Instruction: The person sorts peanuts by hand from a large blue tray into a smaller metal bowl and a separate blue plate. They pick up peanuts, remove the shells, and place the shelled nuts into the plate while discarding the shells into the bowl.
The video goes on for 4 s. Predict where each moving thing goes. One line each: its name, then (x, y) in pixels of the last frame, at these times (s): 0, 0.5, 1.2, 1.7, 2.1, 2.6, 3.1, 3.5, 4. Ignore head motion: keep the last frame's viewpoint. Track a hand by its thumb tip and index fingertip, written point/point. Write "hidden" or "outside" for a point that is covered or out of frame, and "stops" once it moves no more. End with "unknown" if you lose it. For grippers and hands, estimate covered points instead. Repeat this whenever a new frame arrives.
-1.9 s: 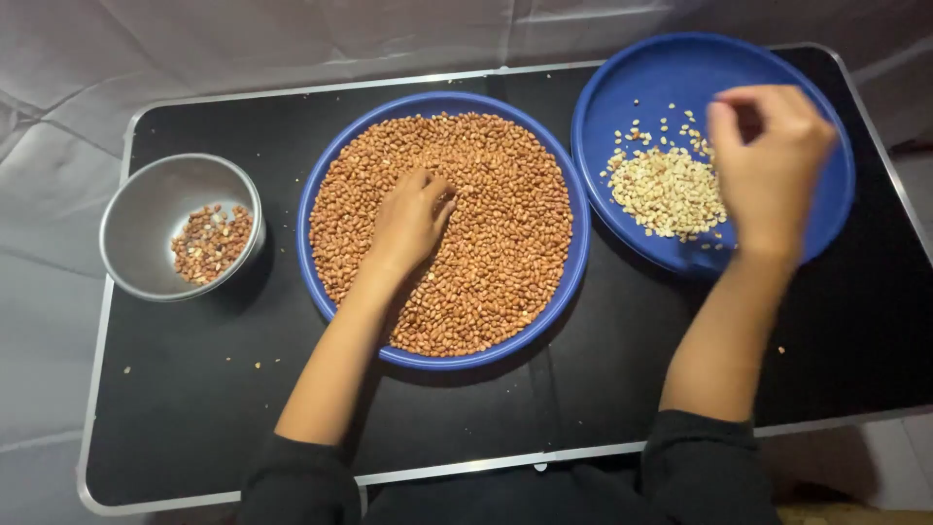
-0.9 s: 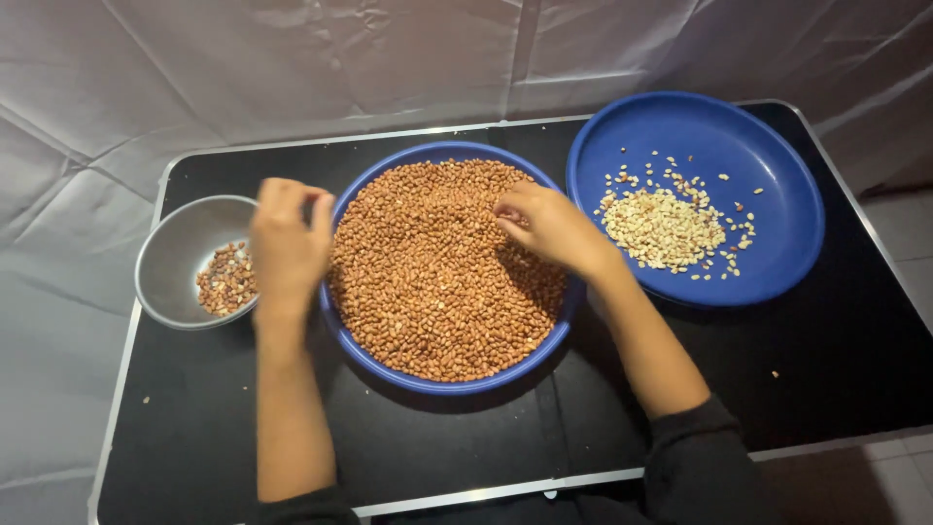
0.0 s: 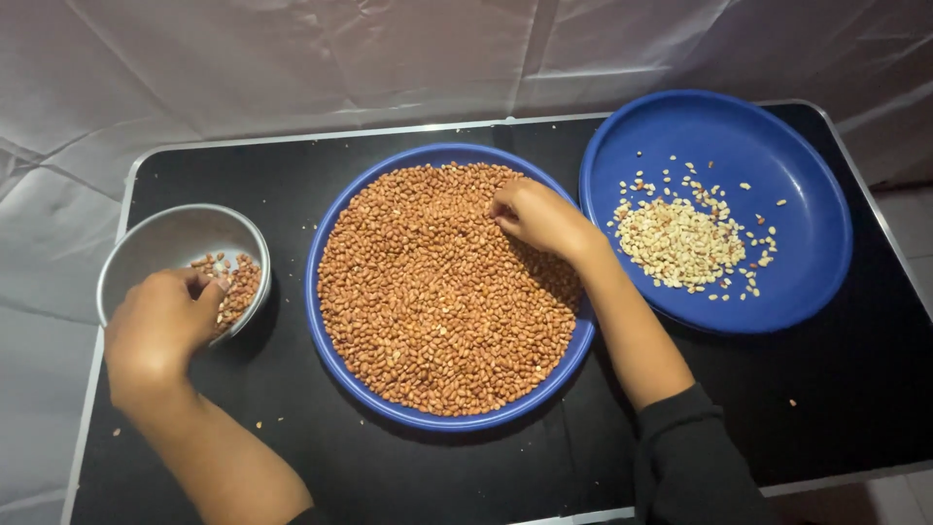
reddish-brown peanut: hidden (503, 212) (437, 268) (119, 263) (142, 271) (170, 284) hidden hidden hidden
left hand: (215, 285)/(202, 326) (268, 225)/(266, 238) (420, 273)/(432, 274) (121, 267)/(120, 280) (143, 275)/(139, 286) (172, 284)/(164, 298) (353, 301)/(353, 297) (429, 335)/(432, 320) (435, 326)/(427, 323)
right hand: (502, 219)/(498, 221) (503, 210)/(503, 207) (453, 281)/(458, 293) (460, 247)/(451, 237) (459, 250)/(455, 244) (455, 253)/(453, 249) (452, 259)/(448, 251) stops

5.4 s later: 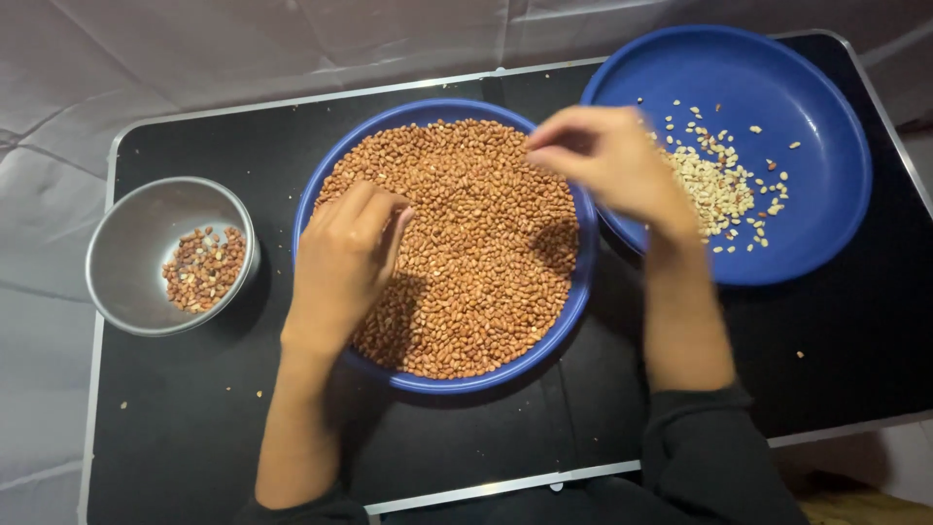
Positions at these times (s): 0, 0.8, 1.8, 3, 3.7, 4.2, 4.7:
pale skinless peanut: (408, 209) (450, 228) hidden hidden hidden hidden hidden
left hand: (412, 213)/(404, 215) (445, 239)/(451, 228) (456, 291)/(441, 293) (414, 196)/(455, 204) (397, 189)/(447, 184) (394, 194)/(442, 184) (409, 199)/(450, 189)
right hand: (529, 160)/(525, 146) (452, 234)/(440, 222) (535, 192)/(536, 159) (442, 235)/(417, 195) (456, 179)/(446, 175) (438, 230)/(428, 231) (456, 182)/(443, 177)

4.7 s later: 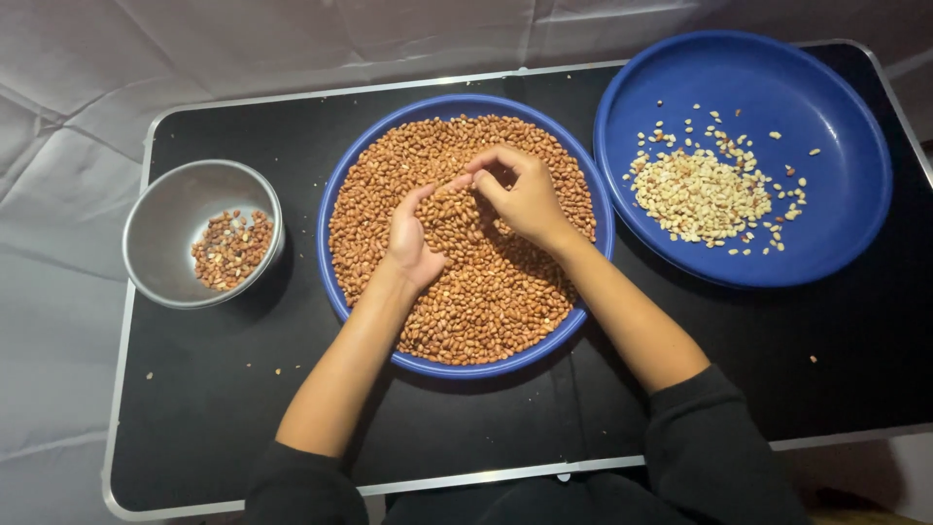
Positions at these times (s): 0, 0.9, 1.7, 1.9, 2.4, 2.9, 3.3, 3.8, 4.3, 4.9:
handful of peanuts: (448, 219) (439, 214) (430, 202) (430, 201) (430, 204) (430, 204) (434, 204) (458, 214) hidden hidden
pale skinless peanut: hidden hidden hidden hidden hidden hidden (432, 220) (697, 80) (766, 107) (727, 157)
left hand: (430, 189)/(469, 180) (418, 180)/(462, 172) (408, 175)/(459, 171) (408, 175)/(461, 173) (401, 175)/(461, 173) (395, 174)/(461, 174) (400, 170)/(472, 167) (413, 171)/(480, 176) (434, 187)/(452, 170) (502, 266)/(508, 266)
right hand: (476, 172)/(464, 167) (469, 178)/(461, 171) (429, 234)/(422, 225) (427, 236)/(418, 226) (429, 243)/(425, 229) (429, 236)/(423, 228) (433, 225)/(433, 219) (701, 82)/(701, 79) (770, 111)/(767, 108) (730, 170)/(735, 155)

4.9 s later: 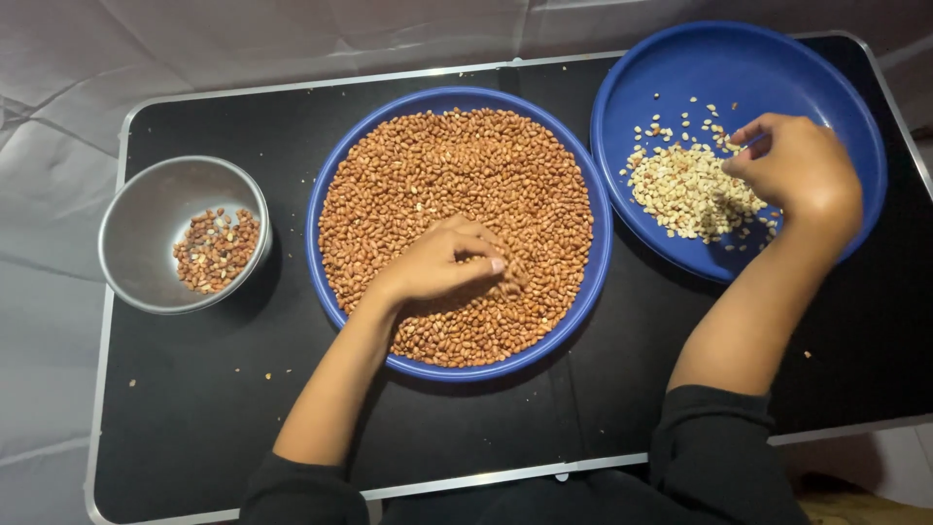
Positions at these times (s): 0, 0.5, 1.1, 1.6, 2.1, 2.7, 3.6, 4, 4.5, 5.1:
left hand: (501, 265)/(505, 264) (500, 303)/(516, 305) (502, 319)/(524, 317) (406, 195)/(414, 191) (423, 214)/(412, 208) (484, 229)/(476, 201) (487, 247)/(490, 245) (499, 246)/(504, 219) (457, 298)/(457, 288) (455, 276)/(452, 271)
right hand: (731, 165)/(735, 150) (558, 155)/(551, 142) (443, 221)/(433, 209) (464, 178)/(458, 172) (757, 116)/(744, 117) (494, 228)/(478, 211) (700, 153)/(706, 125) (510, 261)/(492, 243) (683, 142)/(685, 138) (504, 276)/(487, 269)

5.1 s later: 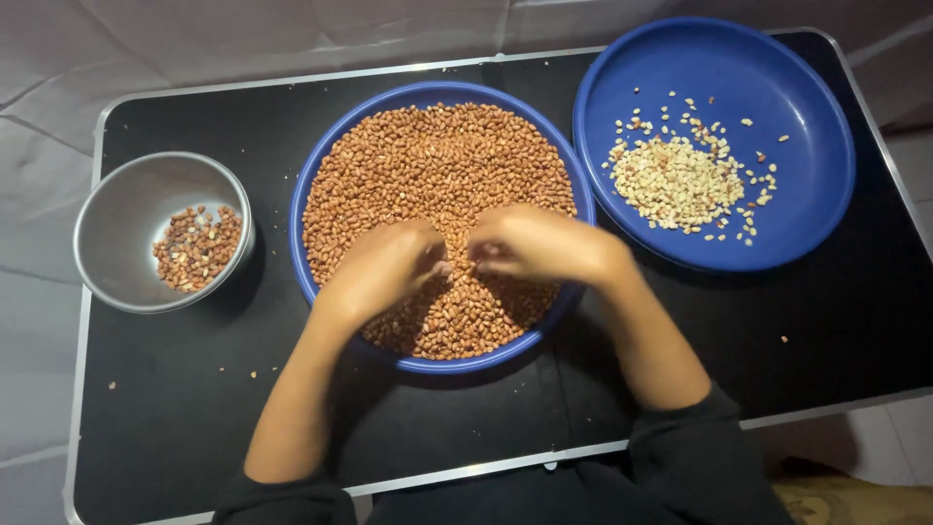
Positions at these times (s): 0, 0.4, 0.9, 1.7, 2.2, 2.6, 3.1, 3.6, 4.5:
left hand: (437, 269)/(434, 264) (427, 266)/(424, 268) (408, 235)/(414, 231) (448, 211)/(444, 186) (408, 200)/(397, 195) (408, 200)/(397, 197) (454, 217)/(460, 216) (403, 184)/(374, 138) (413, 213)/(402, 169)
right hand: (485, 267)/(468, 261) (467, 280)/(464, 273) (539, 207)/(531, 201) (460, 221)/(449, 210) (643, 98)/(628, 96) (725, 77)/(719, 71) (463, 232)/(447, 216) (637, 126)/(633, 116) (465, 131)/(442, 111)

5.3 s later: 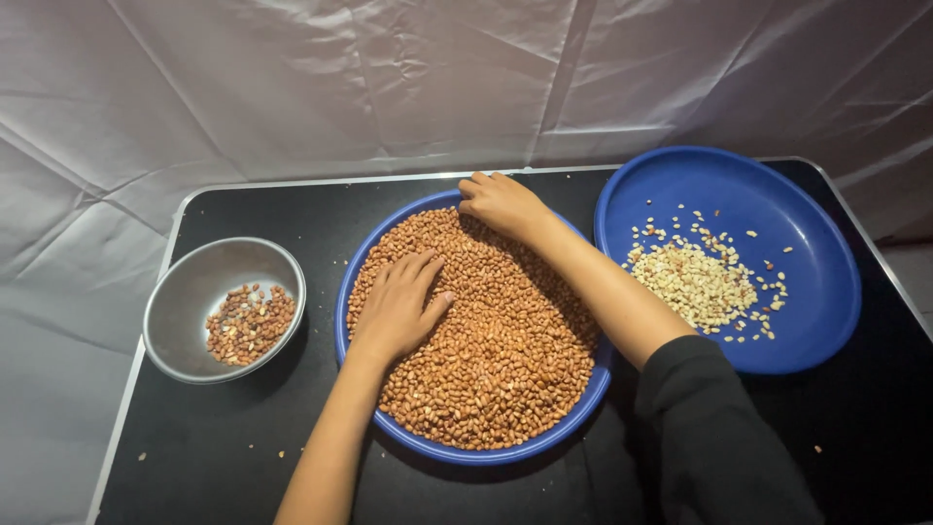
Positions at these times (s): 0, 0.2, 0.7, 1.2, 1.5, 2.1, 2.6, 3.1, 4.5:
reddish-brown peanut: hidden hidden (463, 210) (421, 259) (405, 249) (273, 253) (252, 286) (255, 299) hidden
left hand: (450, 299)/(443, 264) (450, 300)/(443, 265) (436, 277)/(437, 262) (419, 254)/(428, 262) (409, 249)/(407, 254) (276, 255)/(270, 260) (249, 284)/(245, 293) (257, 304)/(249, 316) (365, 302)/(369, 297)
right hand: (472, 205)/(466, 210) (472, 206)/(467, 211) (463, 220)/(468, 211) (427, 265)/(427, 256) (465, 256)/(466, 247) (462, 256)/(459, 243) (461, 255)/(459, 251) (475, 230)/(472, 229) (469, 249)/(468, 246)

